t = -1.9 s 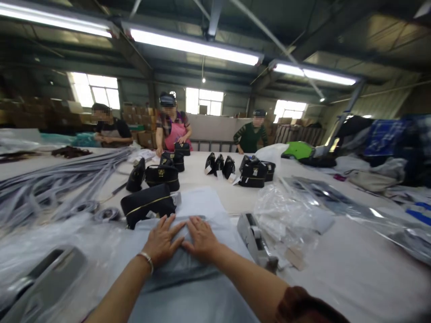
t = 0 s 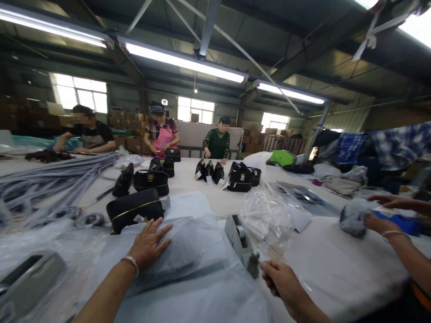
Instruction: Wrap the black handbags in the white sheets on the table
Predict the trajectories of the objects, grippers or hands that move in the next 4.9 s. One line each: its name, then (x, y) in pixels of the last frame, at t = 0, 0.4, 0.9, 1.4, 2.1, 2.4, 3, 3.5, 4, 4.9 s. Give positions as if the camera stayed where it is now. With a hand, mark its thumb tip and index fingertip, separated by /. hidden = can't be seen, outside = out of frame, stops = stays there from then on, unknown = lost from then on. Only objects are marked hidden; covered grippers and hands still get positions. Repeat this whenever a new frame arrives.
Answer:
handbag wrapped in white sheet: (170, 253) (173, 249) (167, 251) (169, 249) (171, 248) (174, 248) (174, 247) (173, 248) (171, 247) (158, 256)
piece of clear tape: (259, 263) (243, 272) (176, 230) (177, 228) (177, 223) hidden hidden hidden hidden hidden
piece of clear tape: hidden hidden hidden hidden hidden hidden hidden (255, 249) (262, 271) (159, 233)
left hand: (168, 238)/(170, 225) (171, 240)/(171, 226) (171, 241)/(172, 226) (172, 241)/(174, 223) (174, 242)/(175, 226) (173, 242)/(176, 225) (173, 237)/(175, 223) (172, 236)/(174, 223) (172, 237)/(175, 223) (159, 244)/(156, 217)
right hand: (259, 264)/(262, 273) (244, 276)/(242, 274) (177, 235)/(175, 223) (181, 233)/(176, 222) (179, 222)/(176, 218) (175, 219)/(178, 224) (257, 229)/(255, 232) (256, 246)/(256, 247) (262, 278)/(266, 285) (160, 236)/(157, 227)

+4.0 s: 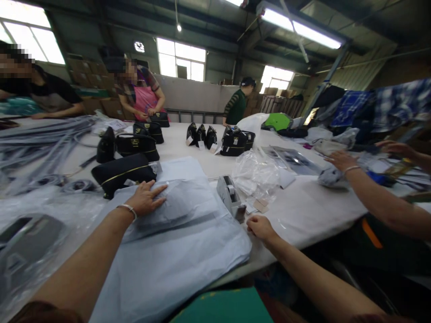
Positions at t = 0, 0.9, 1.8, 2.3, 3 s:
handbag wrapped in white sheet: (165, 206) (152, 214) stops
piece of clear tape: (247, 221) (150, 195) (151, 193) (152, 191) hidden
left hand: (165, 198)/(167, 186) (152, 204)/(145, 181) (152, 204)/(148, 191) (153, 205)/(152, 190) (152, 206)/(152, 193)
right hand: (247, 225)/(249, 230) (151, 197)/(148, 190) (152, 196)/(149, 188) (157, 195)/(150, 188) (146, 193)/(145, 192)

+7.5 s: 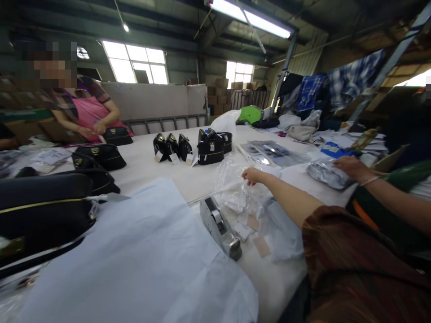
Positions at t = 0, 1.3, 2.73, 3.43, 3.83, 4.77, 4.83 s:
black handbag with gold zipper: (44, 215) (59, 258) (130, 245) (123, 240) (131, 233) (142, 240) (142, 239)
small white paper slip: hidden (186, 242) hidden (127, 288) hidden hidden hidden

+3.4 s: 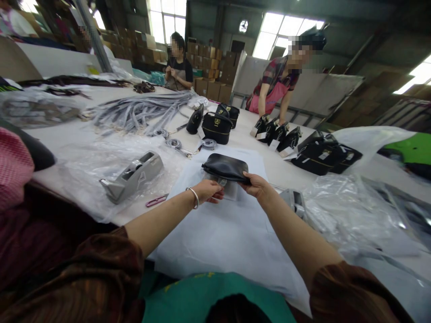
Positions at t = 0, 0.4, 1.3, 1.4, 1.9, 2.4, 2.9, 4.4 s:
black handbag with gold zipper: (226, 168) (230, 168) (229, 177) (229, 176) (228, 177) (229, 176) (230, 176) (234, 180)
left hand: (224, 188)/(223, 189) (232, 184)/(229, 184) (202, 182)/(204, 175) (203, 182)/(205, 176) (199, 170)/(201, 166) (190, 180)/(197, 169) (217, 202)/(220, 199) (235, 181)/(236, 175)
right hand: (243, 172)/(244, 171) (244, 175)/(245, 175) (241, 187)/(241, 190) (242, 187)/(241, 190) (241, 186)/(241, 190) (243, 186)/(243, 190) (245, 185)/(246, 188) (244, 190)/(245, 195)

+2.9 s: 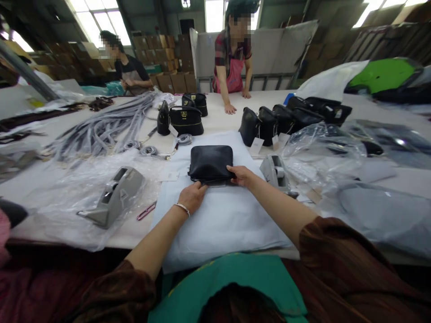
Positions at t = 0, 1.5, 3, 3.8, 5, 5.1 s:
large white wrapping sheet: (215, 199) (215, 199) (215, 199) (196, 178) stops
coiled grey strap: (185, 139) (185, 139) (179, 140) (159, 143) stops
left hand: (204, 192)/(207, 188) (211, 168)/(212, 161) (212, 167)/(211, 155) unknown
right hand: (226, 167)/(229, 169) (226, 172)/(229, 176) (178, 142)/(181, 145) (202, 141)/(201, 142) (188, 142)/(187, 140) (190, 142)/(190, 143)

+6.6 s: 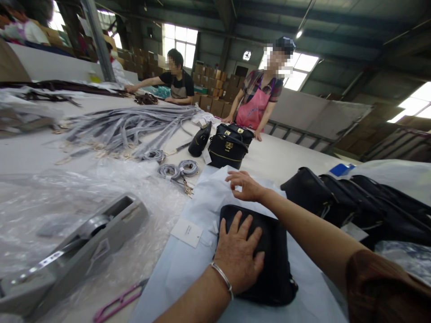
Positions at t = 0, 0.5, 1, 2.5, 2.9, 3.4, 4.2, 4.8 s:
large white wrapping sheet: (222, 247) (239, 255) (261, 289) (255, 265) (256, 272) (260, 279) (249, 259) (251, 245)
right hand: (235, 192)/(233, 193) (233, 227)/(228, 223) (253, 258)/(246, 215) (257, 213)/(255, 212) (254, 248)/(251, 247) (260, 260)/(250, 241) (260, 274)/(255, 274) (250, 270)/(244, 247)

